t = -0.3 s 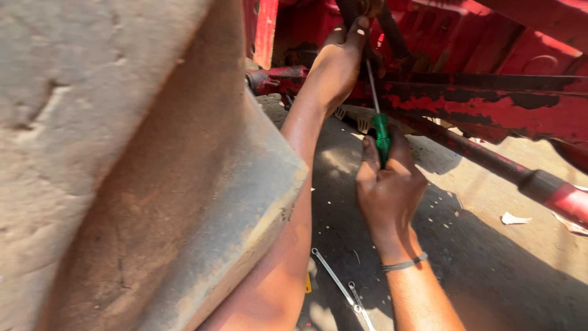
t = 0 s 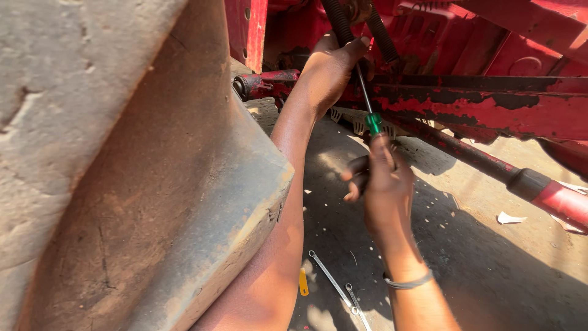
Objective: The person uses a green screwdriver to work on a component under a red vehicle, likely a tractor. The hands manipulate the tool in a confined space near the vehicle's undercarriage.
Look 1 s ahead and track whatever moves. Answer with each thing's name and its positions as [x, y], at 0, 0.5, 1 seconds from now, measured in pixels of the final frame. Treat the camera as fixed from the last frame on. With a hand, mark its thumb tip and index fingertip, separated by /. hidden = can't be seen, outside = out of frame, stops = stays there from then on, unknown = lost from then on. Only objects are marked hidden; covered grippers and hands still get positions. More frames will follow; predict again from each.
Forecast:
right hand: [373, 141]/[352, 144] [355, 146]/[367, 144] [383, 134]/[360, 138]

